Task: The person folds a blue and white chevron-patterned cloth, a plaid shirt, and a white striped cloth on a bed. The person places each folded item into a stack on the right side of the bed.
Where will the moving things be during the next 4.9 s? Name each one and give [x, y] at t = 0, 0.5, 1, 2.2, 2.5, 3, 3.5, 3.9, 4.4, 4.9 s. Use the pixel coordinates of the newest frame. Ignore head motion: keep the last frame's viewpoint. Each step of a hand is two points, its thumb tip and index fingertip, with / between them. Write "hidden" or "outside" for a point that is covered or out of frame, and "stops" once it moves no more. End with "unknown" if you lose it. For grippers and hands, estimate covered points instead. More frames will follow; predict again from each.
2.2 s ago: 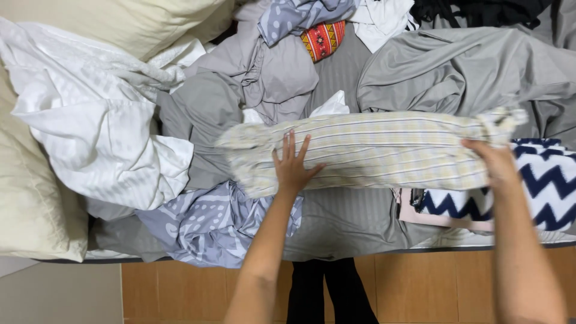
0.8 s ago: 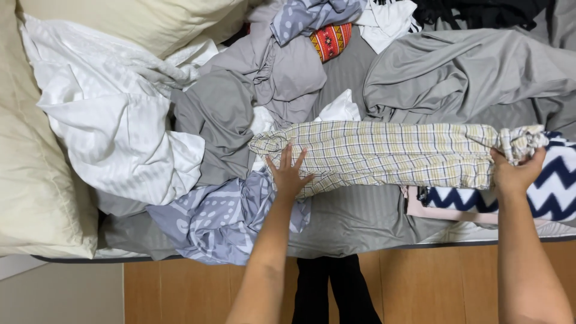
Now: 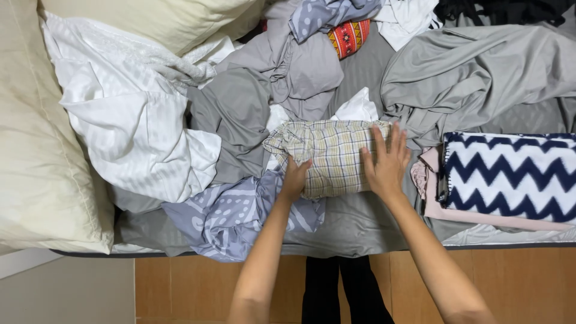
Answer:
beige plaid garment: [335, 158] [326, 155] [328, 152] [330, 154] [348, 159] [324, 146] [314, 145] [309, 153] [371, 113] [387, 113]
left hand: [308, 164]/[297, 148] [285, 144]/[281, 135] [276, 126]/[279, 123] [342, 167]/[335, 144] [355, 168]/[346, 139] [303, 153]/[318, 141] [317, 156]/[294, 153] [303, 148]/[312, 145] [298, 97]/[338, 90] [360, 114]/[357, 104]
right hand: [363, 151]/[371, 128] [344, 160]/[358, 133] [344, 159]/[360, 133] [362, 161]/[367, 159] [383, 169]/[382, 162] [310, 163]/[316, 154] [321, 168]/[316, 157] [321, 163]/[322, 149] [384, 124]/[401, 97] [414, 136]/[435, 128]

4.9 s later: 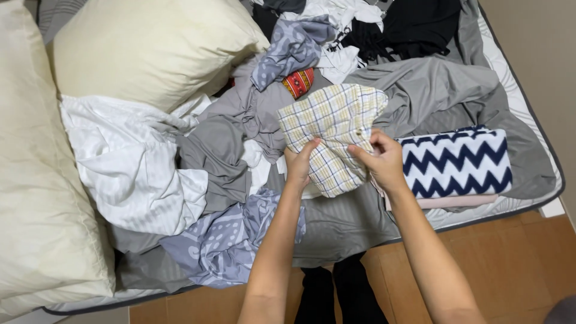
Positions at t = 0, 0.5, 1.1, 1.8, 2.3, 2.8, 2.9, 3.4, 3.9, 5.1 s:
beige plaid garment: [335, 138] [332, 137] [340, 145] [335, 134] [401, 163] [451, 152] [442, 154] [435, 152] [428, 146] [436, 181]
white striped pillowcase: [293, 155] [293, 155] [293, 155] [293, 155] [293, 155] [293, 155] [293, 155] [293, 155] [293, 155] [281, 100]
left hand: [318, 142]/[315, 136] [311, 139]/[311, 134] [311, 148]/[310, 140] [309, 146]/[316, 138] [377, 164]/[364, 169] [445, 146]/[438, 126] [436, 156]/[431, 137] [418, 149]/[415, 133] [388, 141]/[376, 123] [254, 85]/[241, 56]
right hand: [354, 149]/[367, 142] [374, 142]/[369, 111] [410, 107]/[410, 104] [356, 142]/[347, 138] [419, 159]/[421, 142] [471, 149]/[477, 138] [442, 162]/[447, 148] [431, 163]/[436, 142] [427, 149]/[433, 128] [294, 66]/[291, 68]

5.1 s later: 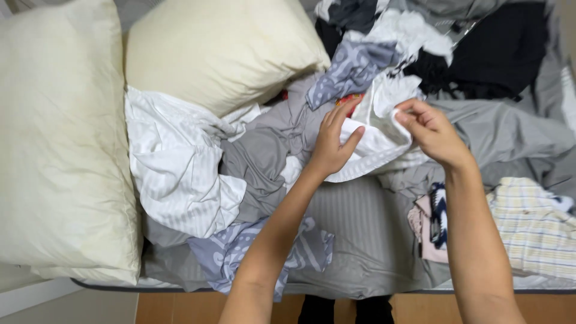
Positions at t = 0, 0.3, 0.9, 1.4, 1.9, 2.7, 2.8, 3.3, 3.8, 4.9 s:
white striped pillowcase: [376, 144] [386, 161] [388, 196] [372, 213] [433, 93] [345, 177] [347, 174] [337, 183] [344, 184] [379, 194]
left hand: [364, 130]/[358, 102] [407, 156]/[407, 138] [367, 179]/[378, 181] [293, 231]/[286, 210] [207, 129]/[169, 109] [235, 163]/[240, 159] [242, 162]/[243, 158] [235, 183]/[227, 177] [239, 200]/[238, 195] [84, 85]/[69, 74]
right hand: [399, 117]/[394, 117] [415, 143]/[415, 140] [434, 161]/[433, 152] [474, 137]/[455, 141] outside [477, 168]/[466, 169] [469, 174]/[463, 174] [461, 177]/[471, 180] [474, 177]/[469, 170] outside

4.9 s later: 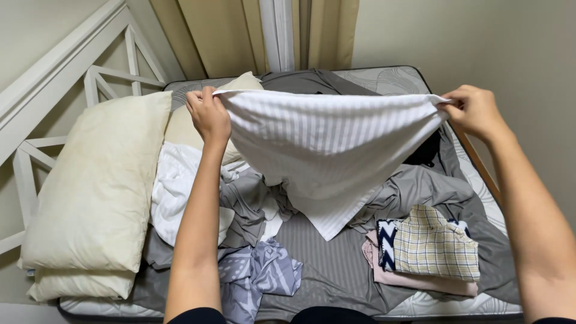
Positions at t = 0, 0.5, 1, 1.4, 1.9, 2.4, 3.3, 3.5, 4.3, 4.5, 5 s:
white striped pillowcase: [331, 153] [356, 138] [346, 186] [345, 93] [389, 121] [341, 206] [342, 227] [335, 230] [312, 213] stops
left hand: [215, 95]/[213, 90] [237, 87]/[244, 91] [253, 140]/[246, 143] [226, 33]/[236, 33] [254, 116]/[264, 113] [257, 243]/[264, 244] [265, 205]/[262, 217] [264, 205]/[260, 215] [264, 233]/[251, 227] [254, 254]/[249, 254] [259, 267]/[258, 267]
right hand: [449, 95]/[453, 86] [498, 77]/[492, 83] [448, 130]/[444, 134] [512, 26]/[516, 21] [515, 106]/[505, 102] [445, 221]/[435, 226] [406, 175]/[406, 179] [387, 174]/[389, 177] [377, 229]/[379, 224] [377, 239]/[380, 235] [375, 246]/[378, 248]

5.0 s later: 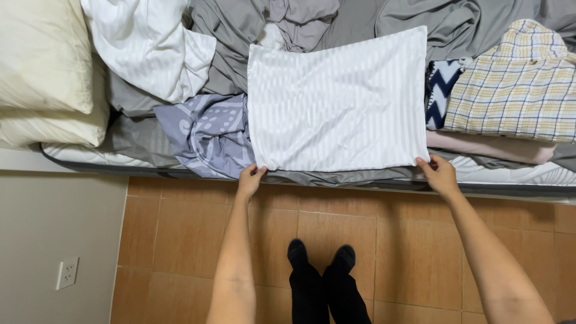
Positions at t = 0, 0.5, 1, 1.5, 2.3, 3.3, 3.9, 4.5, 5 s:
white striped pillowcase: [337, 106] [358, 133] [454, 202] [348, 71] outside [333, 115] [333, 124] [334, 124] [352, 131]
left hand: [264, 169]/[263, 167] [273, 121]/[263, 123] [458, 75]/[448, 50] outside outside [304, 100]/[305, 98] [302, 119]/[295, 125] [330, 134]/[319, 105] [326, 139]/[317, 138]
right hand: [418, 159]/[419, 160] [450, 108]/[463, 104] [479, 84]/[506, 54] [459, 165]/[478, 144] outside [370, 99]/[380, 89] [366, 127]/[369, 133] [344, 130]/[367, 112] [387, 126]/[389, 132]

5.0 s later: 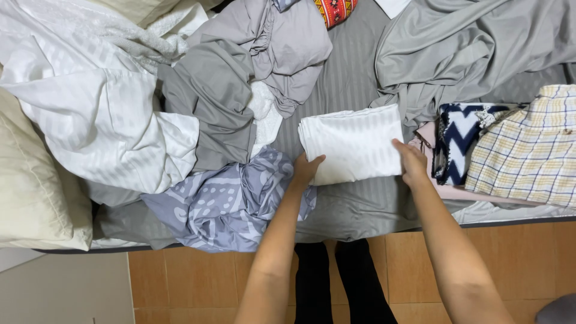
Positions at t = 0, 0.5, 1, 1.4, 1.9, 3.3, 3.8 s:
white striped pillowcase: [353, 145] [358, 143] [345, 139] [366, 137] [339, 137] [352, 156] [508, 125]
left hand: [324, 156]/[314, 151] [318, 148]/[321, 155] [330, 148]/[318, 144] [358, 158]/[372, 129] [329, 139]/[320, 106] [344, 132]/[339, 133] [477, 103]/[456, 101]
right hand: [394, 142]/[395, 144] [391, 150]/[397, 144] [365, 158]/[367, 148] [405, 152]/[398, 147] [350, 167]/[345, 143] [372, 163]/[377, 151] [550, 118]/outside

